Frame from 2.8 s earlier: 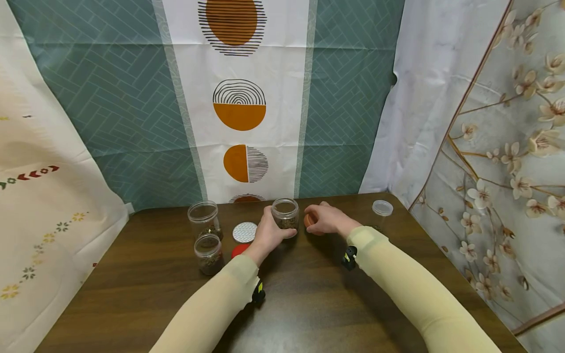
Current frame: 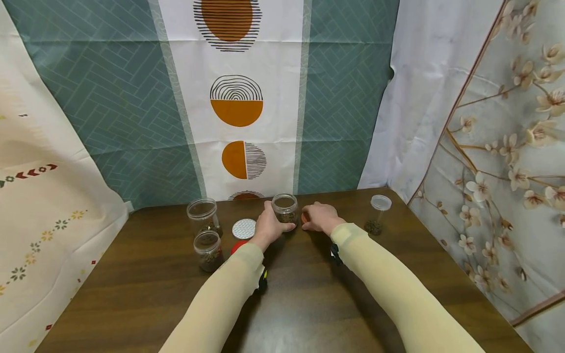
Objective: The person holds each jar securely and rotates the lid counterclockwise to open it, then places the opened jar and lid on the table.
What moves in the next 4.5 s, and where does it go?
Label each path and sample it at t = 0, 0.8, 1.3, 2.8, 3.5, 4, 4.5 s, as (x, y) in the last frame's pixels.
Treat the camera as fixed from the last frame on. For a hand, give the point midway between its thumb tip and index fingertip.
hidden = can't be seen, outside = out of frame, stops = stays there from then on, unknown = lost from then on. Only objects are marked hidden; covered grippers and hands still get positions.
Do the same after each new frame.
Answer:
left hand: (282, 216) (280, 208) (280, 207) (300, 229) (310, 231) (317, 229) (320, 227)
right hand: (301, 219) (301, 215) (304, 215) (328, 226) (348, 213) (360, 207) (366, 204)

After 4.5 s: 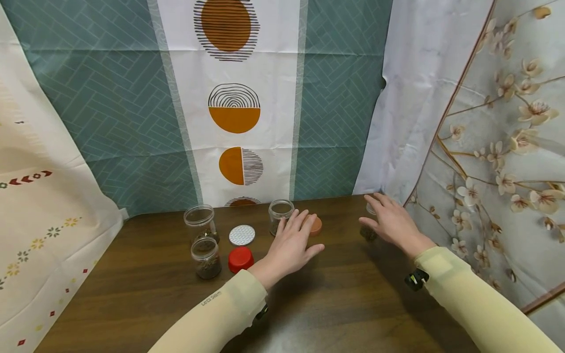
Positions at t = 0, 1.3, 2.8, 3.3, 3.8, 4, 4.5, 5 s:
slim clear jar with dried contents: (369, 227) (367, 225) (329, 241) (310, 243) (294, 241) (292, 242) (287, 239) (286, 236)
small translucent lid: (371, 209) (370, 211) (339, 225) (325, 225) (313, 226) (310, 227) (302, 227) (301, 224)
left hand: (317, 231) (311, 233) (297, 241) (293, 243) (290, 243) (289, 241) (285, 240) (281, 237)
right hand: (361, 208) (359, 210) (327, 222) (312, 225) (299, 226) (297, 227) (290, 226) (292, 223)

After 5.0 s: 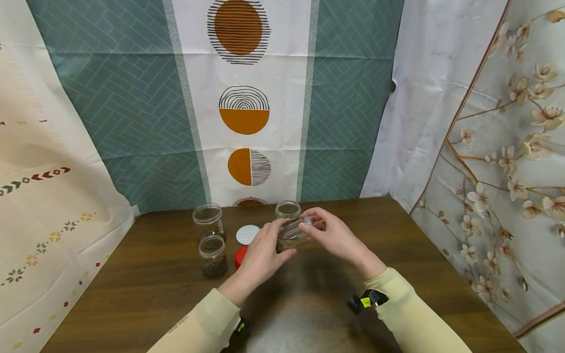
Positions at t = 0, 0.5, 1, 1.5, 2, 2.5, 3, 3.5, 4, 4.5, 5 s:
left hand: (288, 238) (287, 241) (289, 249) stops

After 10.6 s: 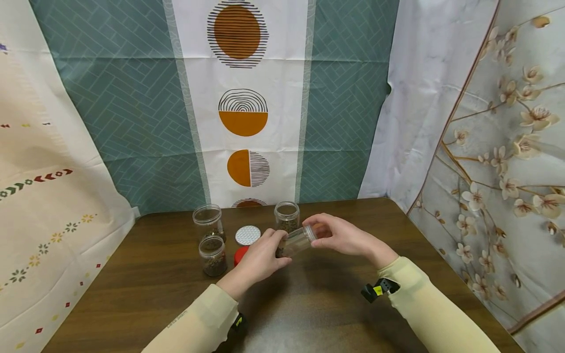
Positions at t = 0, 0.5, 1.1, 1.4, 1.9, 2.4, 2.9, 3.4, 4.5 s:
small translucent lid: (310, 233) (312, 235) (311, 235) (312, 235) (314, 231) (324, 228) (327, 233) (326, 239) (321, 248)
right hand: (305, 234) (304, 227) (302, 233) (304, 235) (307, 233) (315, 229) (317, 235) (317, 242) (315, 250)

